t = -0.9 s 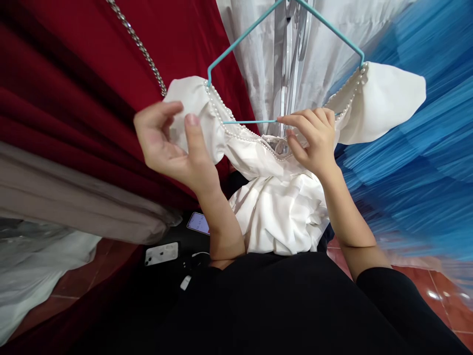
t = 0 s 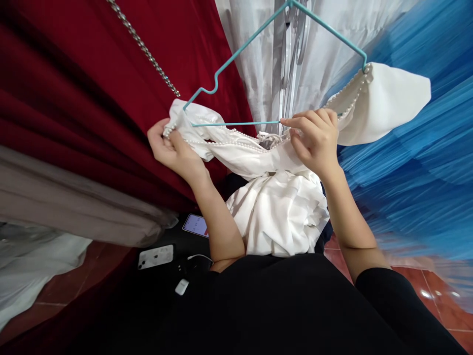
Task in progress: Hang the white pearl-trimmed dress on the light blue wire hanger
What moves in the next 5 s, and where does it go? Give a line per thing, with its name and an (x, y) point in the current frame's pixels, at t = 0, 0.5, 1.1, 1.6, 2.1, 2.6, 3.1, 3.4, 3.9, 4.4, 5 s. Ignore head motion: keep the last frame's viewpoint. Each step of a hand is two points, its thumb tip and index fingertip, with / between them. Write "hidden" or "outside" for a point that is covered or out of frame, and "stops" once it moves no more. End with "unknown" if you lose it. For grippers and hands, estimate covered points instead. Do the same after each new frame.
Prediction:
light blue wire hanger: (288, 73) (288, 73) (282, 73) (275, 73) (273, 72) (267, 71) (275, 73) (294, 70) stops
left hand: (172, 129)/(169, 119) (161, 117)/(153, 102) (229, 135)/(234, 132) (245, 115)/(250, 117) (241, 118)/(247, 120) (236, 117)/(240, 119) (244, 120)/(247, 119) (243, 135)/(242, 131) (165, 114)/(163, 111) (210, 80)/(202, 63) (251, 112)/(271, 117)
right hand: (294, 131)/(280, 125) (297, 130)/(281, 125) (291, 130)/(275, 125) (307, 121)/(297, 108) (342, 83)/(344, 74) (378, 102)/(364, 95) (306, 128)/(292, 117) (315, 120)/(309, 121) (316, 124)/(308, 118) (315, 123)/(306, 120) (315, 128)/(302, 114)

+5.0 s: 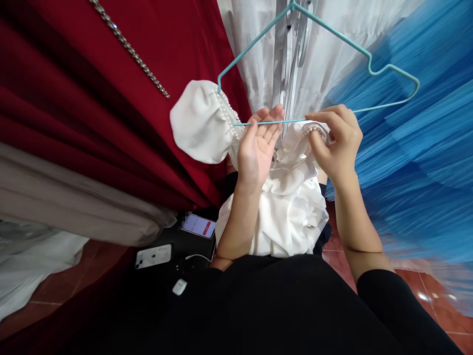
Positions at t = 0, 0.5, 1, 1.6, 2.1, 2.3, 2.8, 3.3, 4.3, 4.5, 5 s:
light blue wire hanger: (294, 71) (281, 75) (276, 75) (284, 75) (292, 74) (295, 73) (288, 73) (279, 72) (279, 73) (286, 72) (299, 72)
left hand: (252, 113)/(271, 118) (240, 113)/(248, 133) (242, 115)/(248, 133) (250, 126)/(261, 129) (221, 108)/(211, 81) (178, 99)/(189, 83) (244, 137)/(247, 132) (244, 127)/(245, 122) (244, 126)/(243, 119) (246, 127)/(246, 118) (225, 134)/(219, 133)
right hand: (315, 129)/(303, 115) (397, 120)/(414, 109) (372, 64)/(381, 47) (278, 141)/(275, 122) (289, 139)/(277, 123) (293, 137)/(281, 123) (289, 136)/(275, 120) (323, 112)/(333, 77) (342, 144)/(333, 142) (314, 144)/(305, 127) (307, 127)/(295, 120)

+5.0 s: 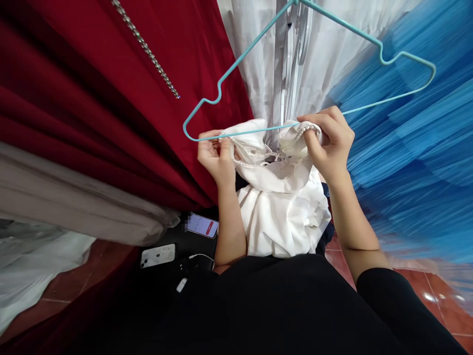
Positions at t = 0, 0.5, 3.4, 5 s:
light blue wire hanger: (300, 71) (299, 72) (280, 79) (284, 79)
white pearl-trimmed dress: (282, 193) (280, 193) (288, 184) (285, 185)
left hand: (226, 135)/(221, 134) (177, 100)/(166, 86) (241, 111)/(245, 129) (240, 113)/(247, 128)

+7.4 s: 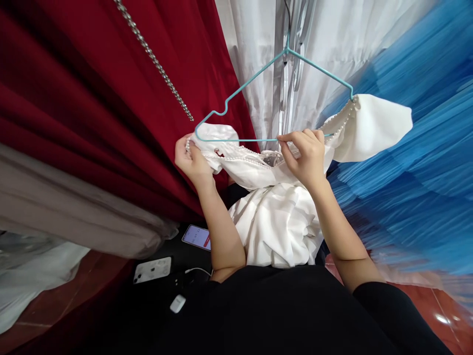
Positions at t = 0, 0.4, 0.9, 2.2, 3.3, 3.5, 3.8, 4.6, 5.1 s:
white pearl-trimmed dress: (276, 197) (275, 201) (283, 202) (286, 202) (280, 200) (281, 199) stops
left hand: (192, 142)/(191, 138) (212, 153)/(212, 151) (249, 144)/(249, 140) (259, 146)/(255, 141) (219, 93)/(202, 88) (220, 105)/(213, 90) (269, 146)/(273, 147) (242, 136)/(240, 143) (241, 138)/(240, 143)
right hand: (282, 141)/(278, 143) (276, 142)/(271, 142) (280, 142)/(272, 139) (303, 152)/(293, 139) (301, 143)/(295, 139) (301, 143)/(295, 139) (298, 144)/(294, 139) (384, 139)/(412, 117) (397, 117)/(403, 97)

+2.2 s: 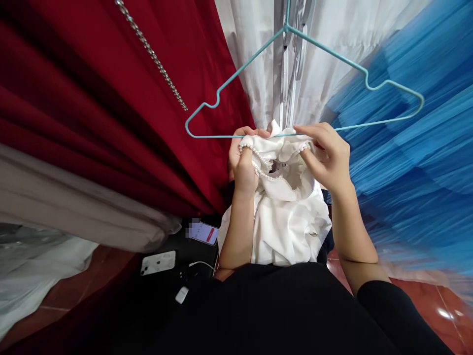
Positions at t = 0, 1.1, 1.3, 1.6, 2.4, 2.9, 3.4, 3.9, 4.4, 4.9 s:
light blue wire hanger: (290, 91) (291, 91) (292, 90) (290, 91) (278, 94) (277, 94) (276, 93) (278, 93) (285, 90) (289, 91)
left hand: (256, 140)/(252, 136) (211, 83)/(191, 77) (208, 95)/(199, 78) (267, 141)/(272, 142) (237, 130)/(236, 138) (237, 132)/(236, 138) (238, 133)/(235, 139) (240, 132)/(237, 138) (240, 140)/(248, 141) (194, 109)/(201, 97)
right hand: (304, 147)/(292, 132) (302, 137)/(295, 132) (301, 137)/(295, 133) (298, 138)/(294, 132) (393, 132)/(427, 105) (409, 106)/(417, 82) (363, 77)/(360, 54) (277, 150)/(271, 134) (281, 145)/(271, 134) (287, 143)/(277, 135)

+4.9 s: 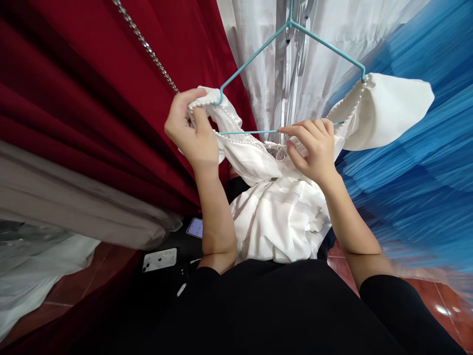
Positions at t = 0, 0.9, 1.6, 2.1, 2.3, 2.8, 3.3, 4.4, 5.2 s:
light blue wire hanger: (292, 87) (287, 84) (281, 85) (274, 88) (276, 86) (286, 86) (289, 86) (295, 87) (284, 90)
left hand: (196, 106)/(203, 93) (254, 134)/(252, 135) (259, 136)/(250, 136) (253, 134)/(242, 135) (250, 133)/(238, 133) (259, 134)/(247, 135) (261, 145)/(249, 137) unknown
right hand: (289, 140)/(279, 132) (285, 141)/(272, 131) (332, 109)/(340, 96) (381, 84)/(380, 68) (380, 98)/(375, 91) (306, 153)/(296, 152) (312, 130)/(307, 126) (308, 131)/(304, 129) (363, 142)/(369, 129)

